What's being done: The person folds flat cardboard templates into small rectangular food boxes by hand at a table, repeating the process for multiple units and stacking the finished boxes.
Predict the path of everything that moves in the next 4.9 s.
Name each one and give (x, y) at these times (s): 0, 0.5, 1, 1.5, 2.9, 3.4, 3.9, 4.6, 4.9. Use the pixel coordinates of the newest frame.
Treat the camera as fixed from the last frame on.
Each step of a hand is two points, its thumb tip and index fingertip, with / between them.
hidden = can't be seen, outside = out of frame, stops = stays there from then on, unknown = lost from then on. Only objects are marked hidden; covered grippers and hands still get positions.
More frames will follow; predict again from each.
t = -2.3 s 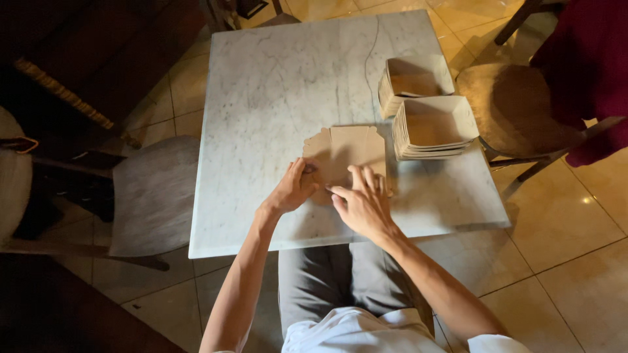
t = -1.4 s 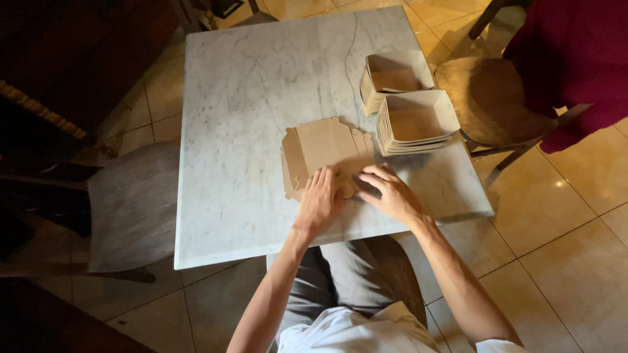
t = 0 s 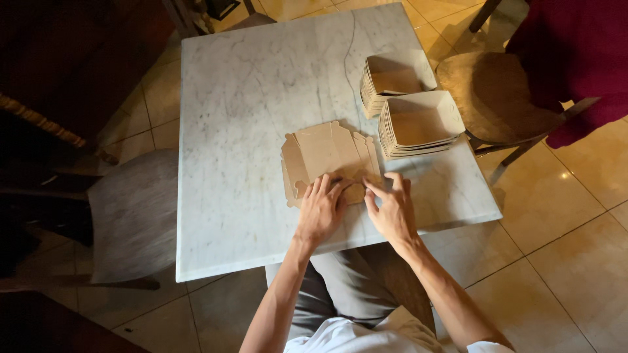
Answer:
brown cardboard food box template: (329, 163) (333, 166) (337, 172) (335, 175) (336, 178) (338, 173) (325, 171) (333, 172) (333, 169)
left hand: (345, 198)/(351, 186) (348, 204)/(352, 194) (319, 208)/(316, 207) (320, 195)/(312, 198) (316, 196)/(309, 184) (322, 207)/(317, 197) (309, 194)/(310, 196) (298, 194)/(319, 189) (330, 198)/(322, 193)
right hand: (370, 191)/(364, 182) (359, 199)/(363, 200) (351, 200)/(351, 197) (334, 194)/(335, 191) (348, 210)/(354, 180) (354, 201)/(357, 203) (350, 210)/(341, 199) (349, 212)/(349, 201) (348, 194)/(349, 191)

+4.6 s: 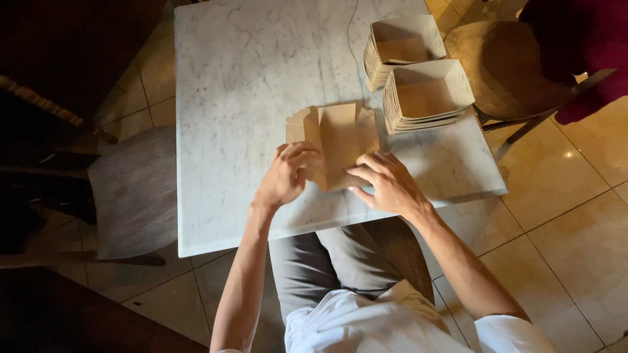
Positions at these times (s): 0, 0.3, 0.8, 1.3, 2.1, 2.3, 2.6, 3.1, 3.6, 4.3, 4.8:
brown cardboard food box template: (336, 147) (335, 143) (335, 143) (338, 142) (340, 149) (340, 150) (341, 146) (338, 147) (323, 144) (319, 141) (318, 141)
left hand: (300, 170)/(321, 164) (332, 174)/(325, 168) (331, 167)/(328, 160) (329, 169)/(329, 161) (311, 180)/(308, 177) (310, 166)/(306, 166) (311, 160)/(309, 150) (306, 174)/(316, 162) (310, 177)/(312, 167) (344, 173)/(346, 158) (344, 173)/(350, 159)
right hand: (352, 188)/(351, 177) (351, 169)/(352, 167) (341, 170)/(340, 158) (364, 179)/(360, 166) (352, 195)/(354, 181) (351, 197)/(353, 180) (347, 196)/(321, 177) (324, 187)/(320, 177) (364, 182)/(360, 156) (354, 143)/(357, 141) (359, 145)/(362, 143)

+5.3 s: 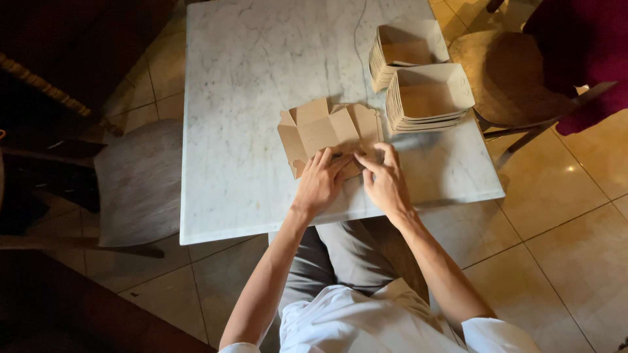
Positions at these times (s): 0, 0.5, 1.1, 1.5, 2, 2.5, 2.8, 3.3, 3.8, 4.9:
brown cardboard food box template: (322, 137) (322, 138) (335, 115) (340, 91) (337, 94) (337, 99) (344, 120) (352, 117) (359, 113) (359, 116)
left hand: (344, 172)/(350, 160) (355, 189)/(352, 154) (333, 121)/(335, 124) (338, 100)/(338, 111) (352, 97)/(350, 107) (346, 101)/(343, 111) (353, 104)/(349, 114) (358, 114)/(357, 114) (354, 110)/(359, 99) (350, 110)/(347, 107)
right hand: (370, 168)/(355, 155) (366, 164)/(364, 148) (368, 126)/(363, 126) (377, 102)/(373, 104) (365, 102)/(367, 103) (357, 109)/(365, 105) (358, 106)/(373, 118) (386, 103)/(361, 106) (380, 103)/(382, 113) (372, 128)/(380, 126)

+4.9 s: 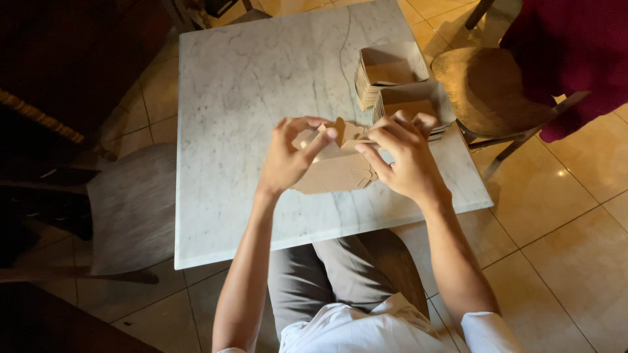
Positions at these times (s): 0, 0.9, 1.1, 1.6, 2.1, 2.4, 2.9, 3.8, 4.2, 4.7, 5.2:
brown cardboard food box template: (343, 137) (336, 143) (336, 146) (335, 150) (339, 141) (345, 137) (349, 142) (344, 155) (345, 155) (343, 148) (339, 144)
left hand: (334, 132)/(332, 128) (322, 137)/(314, 123) (330, 138)/(321, 125) (330, 153)/(327, 129) (324, 139)/(314, 128) (323, 135)/(312, 123) (335, 130)/(339, 140) (335, 136)/(340, 148) (336, 136)/(341, 147) (337, 138)/(339, 149) (322, 135)/(324, 143)
right hand: (357, 148)/(365, 146) (342, 135)/(339, 133) (339, 138)/(337, 138) (343, 141)/(345, 144) (360, 124)/(346, 112) (380, 123)/(378, 121) (370, 125)/(366, 116) (351, 150)/(344, 115) (357, 149)/(345, 118) (353, 143)/(352, 121) (352, 146)/(355, 127)

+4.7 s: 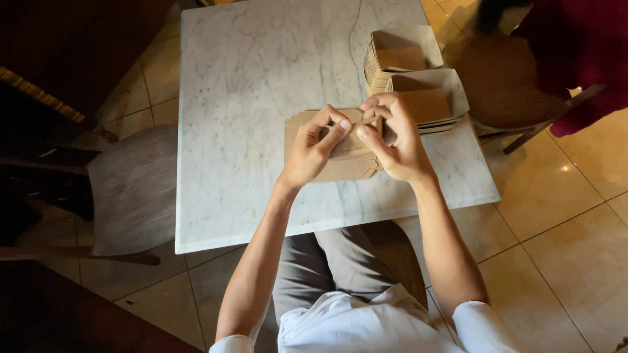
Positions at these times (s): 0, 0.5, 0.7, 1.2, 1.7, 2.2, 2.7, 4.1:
brown cardboard food box template: (353, 135) (350, 131) (348, 132) (355, 131) (359, 107) (359, 112) (350, 124) (347, 138)
left hand: (347, 125)/(349, 137) (331, 122)/(333, 130) (336, 121)/(337, 127) (355, 141)/(352, 140) (346, 138)/(346, 135) (340, 154)/(341, 157) (369, 145)/(366, 135) (337, 128)/(336, 125)
right hand: (363, 130)/(364, 107) (363, 133)/(366, 113) (366, 124)/(359, 108) (360, 124)/(348, 116) (364, 131)/(357, 94) (408, 107)/(401, 90) (386, 135)/(370, 118) (357, 125)/(356, 132)

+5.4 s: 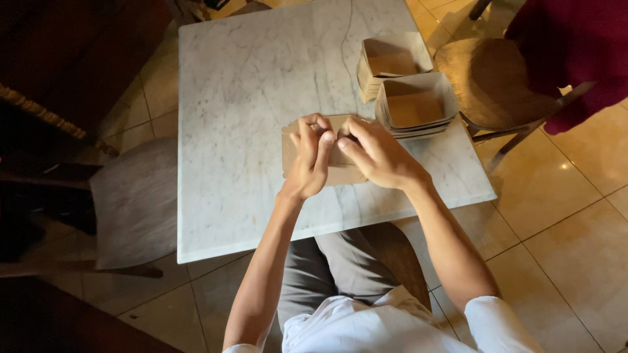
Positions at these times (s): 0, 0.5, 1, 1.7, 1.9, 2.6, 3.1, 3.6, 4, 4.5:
brown cardboard food box template: (339, 147) (434, 58) (426, 91) (428, 93) (427, 94) (423, 94) stops
left hand: (329, 132)/(329, 126) (311, 152)/(298, 130) (316, 172)/(310, 160) (317, 173)/(310, 163) (316, 172)/(310, 161) (317, 173)/(310, 161) (317, 175)/(311, 163) (330, 191)/(322, 168) (318, 182)/(316, 174) (310, 170)/(311, 163)
right hand: (341, 140)/(347, 145) (401, 77)/(413, 89) (394, 76)/(399, 77) (387, 91)/(392, 88) (398, 69)/(405, 77) (371, 85)/(391, 87) (364, 93)/(373, 67) (345, 186)/(337, 165) (349, 176)/(347, 174) (343, 155)/(342, 149)

